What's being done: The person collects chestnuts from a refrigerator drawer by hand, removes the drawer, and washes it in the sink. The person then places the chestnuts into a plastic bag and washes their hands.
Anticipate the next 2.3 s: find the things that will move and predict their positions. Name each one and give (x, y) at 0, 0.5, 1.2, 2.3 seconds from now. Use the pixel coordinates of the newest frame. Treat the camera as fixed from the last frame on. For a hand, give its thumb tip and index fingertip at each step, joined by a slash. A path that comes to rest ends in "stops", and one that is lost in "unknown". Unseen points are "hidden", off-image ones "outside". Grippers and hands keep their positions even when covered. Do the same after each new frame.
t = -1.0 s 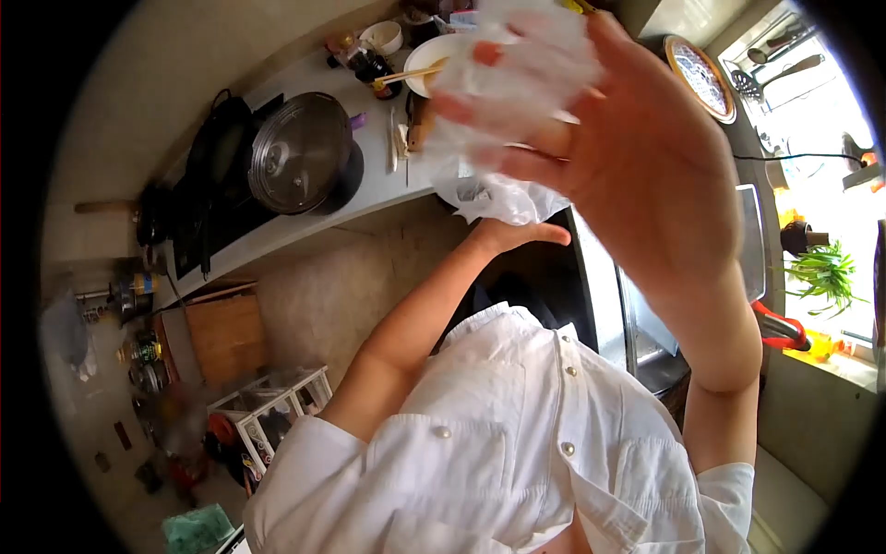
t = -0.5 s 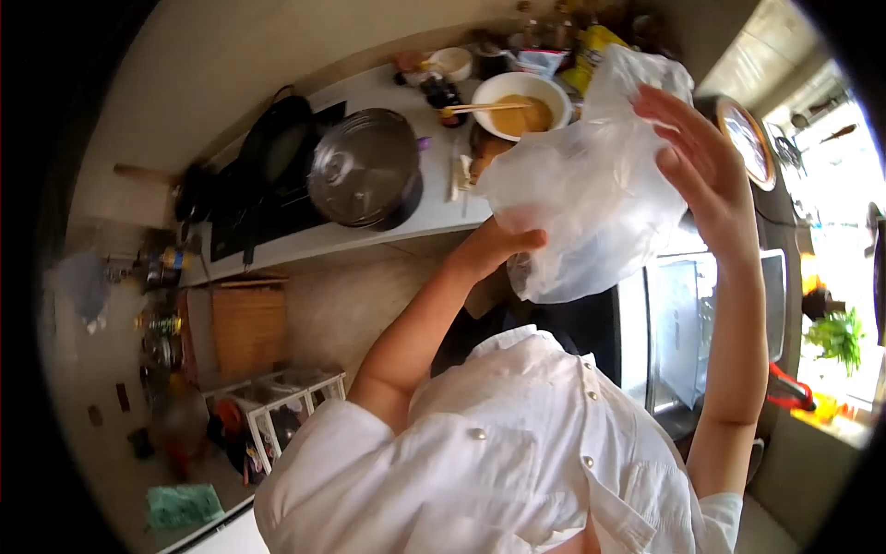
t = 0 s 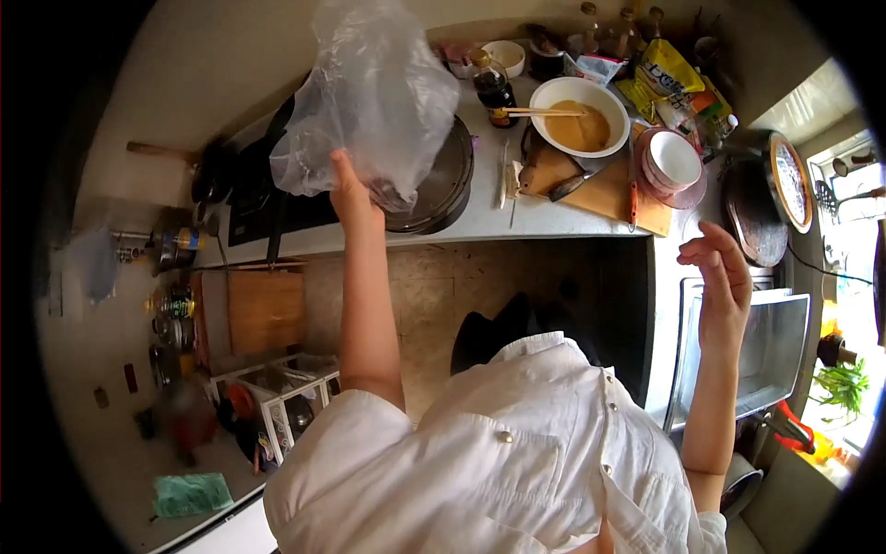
clear plastic bag: (367, 104) (427, 113) (427, 113) hidden
left hand: (341, 149)/(354, 145) (625, 208)/(618, 166) (764, 328)/(757, 334) (782, 352)/(785, 341)
right hand: (711, 251)/(701, 225) (721, 342)/(728, 327) (751, 354)/(752, 356) (785, 357)/(786, 338)

